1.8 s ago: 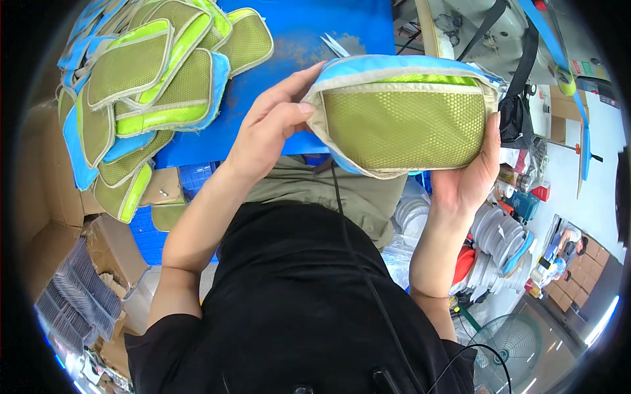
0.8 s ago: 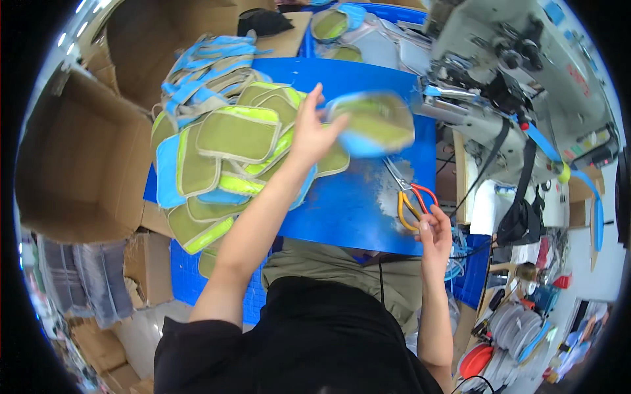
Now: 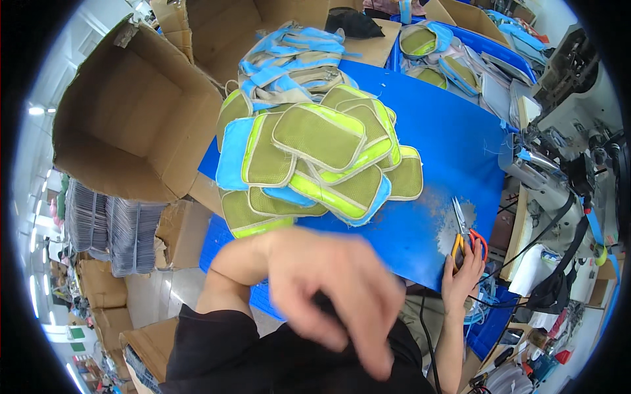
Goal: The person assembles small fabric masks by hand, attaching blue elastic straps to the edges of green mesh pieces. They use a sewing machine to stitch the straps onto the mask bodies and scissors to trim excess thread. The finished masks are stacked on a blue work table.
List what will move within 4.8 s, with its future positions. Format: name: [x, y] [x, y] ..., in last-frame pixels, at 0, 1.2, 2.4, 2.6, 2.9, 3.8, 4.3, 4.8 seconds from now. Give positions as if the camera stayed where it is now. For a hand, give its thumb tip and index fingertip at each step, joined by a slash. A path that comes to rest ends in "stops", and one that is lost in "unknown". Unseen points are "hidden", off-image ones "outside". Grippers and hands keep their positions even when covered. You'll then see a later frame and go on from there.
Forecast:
blue and khaki zippered fabric loop: hidden [305, 24] [439, 228] [439, 232] [437, 231] [444, 247] [451, 244] [452, 241]
left hand: [348, 335]/[379, 348] outside [432, 125]/[455, 135] [410, 115]/[440, 132] [405, 115]/[432, 118] [450, 234]/[462, 225] [457, 250]/[460, 192] [455, 252]/[456, 181]
right hand: [453, 260]/[470, 245] [452, 258]/[470, 244] [420, 298]/[427, 293] [423, 306]/[432, 300] [436, 308]/[443, 304] [435, 272]/[434, 270] [443, 275]/[446, 272] [457, 272]/[453, 269]

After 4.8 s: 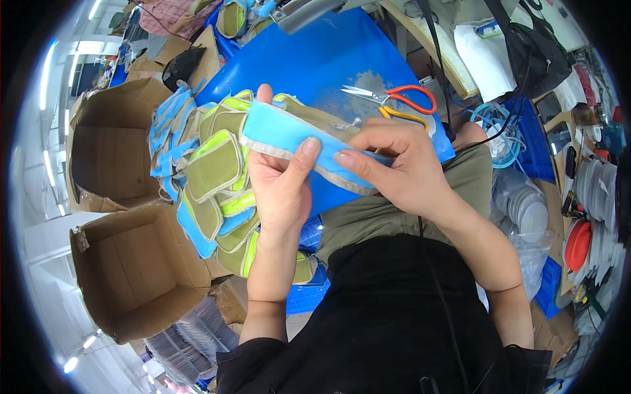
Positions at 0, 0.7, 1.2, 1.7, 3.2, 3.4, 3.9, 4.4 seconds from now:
blue and khaki zippered fabric loop: [308, 141] [305, 139] [304, 146] [320, 160] [320, 223] [332, 227] [331, 215] [343, 180]
green mesh panel with lime stripe: [214, 165] [214, 165] [214, 165] [214, 165] [253, 156] [269, 186] [280, 185] [307, 123]
left hand: [319, 146]/[268, 97] [332, 160]/[270, 91] [334, 162]/[277, 105] [316, 179]/[312, 158] [244, 210]/[224, 159] [244, 201]/[234, 160] [194, 133]/[203, 128] [319, 139]/[339, 146]
right hand: [344, 159]/[349, 158] [344, 158]/[344, 157] [345, 156]/[347, 152] [353, 159]/[356, 156] [320, 197]/[320, 182] [337, 206]/[335, 193] [341, 191]/[339, 182] [349, 158]/[350, 147]

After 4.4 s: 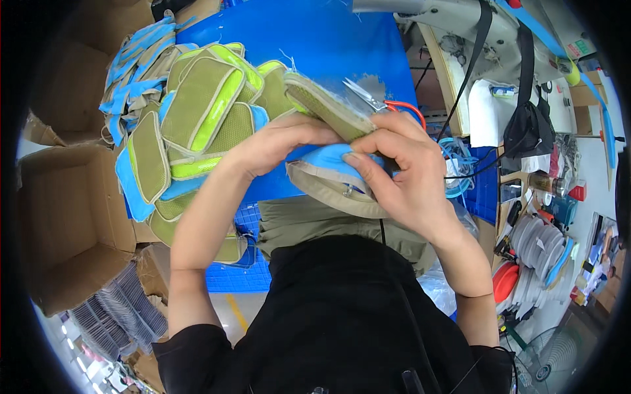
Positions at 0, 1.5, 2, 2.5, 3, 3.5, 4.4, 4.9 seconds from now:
blue and khaki zippered fabric loop: [337, 177] [333, 182] [326, 192] [323, 203] [322, 243] [311, 206] [320, 41] [317, 37]
green mesh panel with lime stripe: [328, 107] [330, 145] [321, 156] [319, 162] [328, 190] [329, 208] [331, 80] [326, 74]
left hand: [322, 126]/[336, 139] [310, 155]/[287, 156] [305, 170]/[275, 173] [300, 183]/[267, 187] [300, 216]/[269, 222] [327, 133]/[290, 104] outside outside
right hand: [357, 159]/[364, 149] [366, 176]/[385, 175] [360, 183]/[384, 186] [358, 194]/[385, 197] [366, 240]/[368, 225] [375, 204]/[348, 172] [369, 25]/[345, 16] [369, 16]/[343, 7]

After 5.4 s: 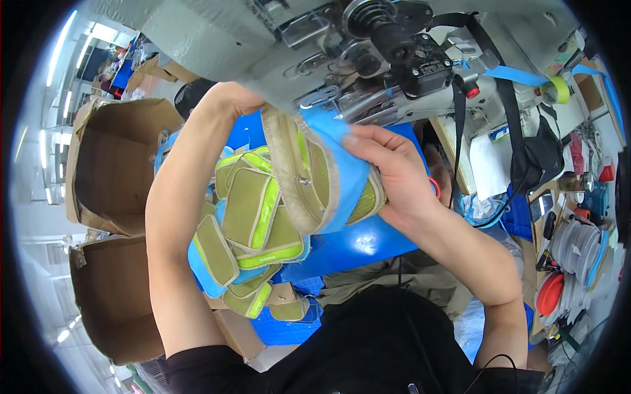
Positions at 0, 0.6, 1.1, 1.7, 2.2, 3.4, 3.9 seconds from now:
blue and khaki zippered fabric loop: [320, 165] [324, 166] [330, 161] [340, 178] [344, 156] [328, 156] [314, 158]
green mesh panel with lime stripe: [340, 179] [357, 186] [355, 180] hidden hidden [367, 176] [332, 132]
left hand: [298, 66]/[307, 53] [315, 127]/[303, 124] [339, 135]/[337, 124] [350, 191]/[369, 194] [285, 99]/[297, 85] [347, 184]/[355, 172] [322, 141]/[319, 126]
right hand: [350, 139]/[336, 135] [353, 147]/[342, 143] [352, 144]/[342, 138] [394, 203]/[371, 197] [396, 209]/[392, 226] [346, 170]/[350, 158] [334, 144]/[343, 133]

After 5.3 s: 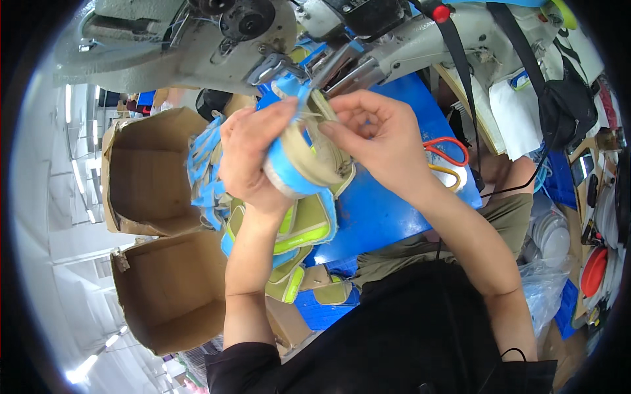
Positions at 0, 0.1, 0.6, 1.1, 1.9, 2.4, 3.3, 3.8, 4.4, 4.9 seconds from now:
blue and khaki zippered fabric loop: [301, 148] [322, 152] [333, 142] [309, 161] [320, 142] [287, 141] [320, 136] [315, 121] [301, 138] [312, 123]
green mesh panel with lime stripe: [323, 108] [332, 115] [336, 126] [339, 139] [340, 113] [322, 121] [335, 104] [328, 107] [320, 110] [330, 100]
left hand: [307, 131]/[295, 111] [320, 145]/[321, 125] [335, 139]/[332, 117] [320, 138]/[304, 120] [332, 143]/[318, 123] [296, 113]/[282, 99] [322, 136]/[312, 122] [295, 137]/[286, 113] [276, 103]/[301, 98] [325, 114]/[312, 99]
right hand: [328, 132]/[329, 112] [332, 131]/[331, 112] [347, 125]/[335, 110] [341, 137]/[335, 114] [344, 123]/[335, 115] [330, 115]/[325, 107] [336, 114]/[328, 108] [330, 101]/[325, 99] [325, 128]/[335, 115] [336, 125]/[341, 114]

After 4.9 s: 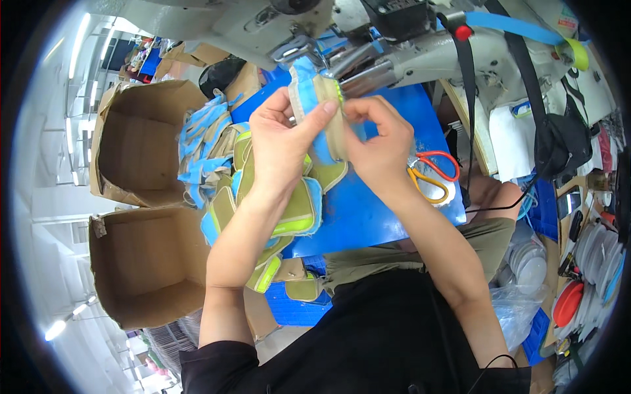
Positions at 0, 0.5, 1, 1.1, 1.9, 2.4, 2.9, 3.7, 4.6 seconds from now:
blue and khaki zippered fabric loop: [317, 113] [325, 122] [331, 133] [331, 138] [313, 146] [336, 143] [329, 125] [319, 118] [307, 103]
green mesh panel with lime stripe: [339, 95] [342, 94] [367, 139] [369, 143] [358, 139] [378, 156] [365, 133] [356, 118] [335, 98]
left hand: [333, 106]/[322, 91] [341, 100]/[323, 78] [348, 91]/[325, 69] [348, 88]/[324, 67] [316, 137]/[313, 124] [358, 141]/[359, 137] [343, 113]/[343, 110] [334, 109]/[342, 105] [314, 101]/[319, 92]
right hand: [340, 119]/[347, 110] [345, 114]/[348, 101] [353, 121]/[349, 107] [355, 125]/[350, 110] [376, 180]/[372, 160] [381, 190]/[376, 169] [364, 163]/[359, 143] [355, 136]/[351, 122] [342, 119]/[346, 102]

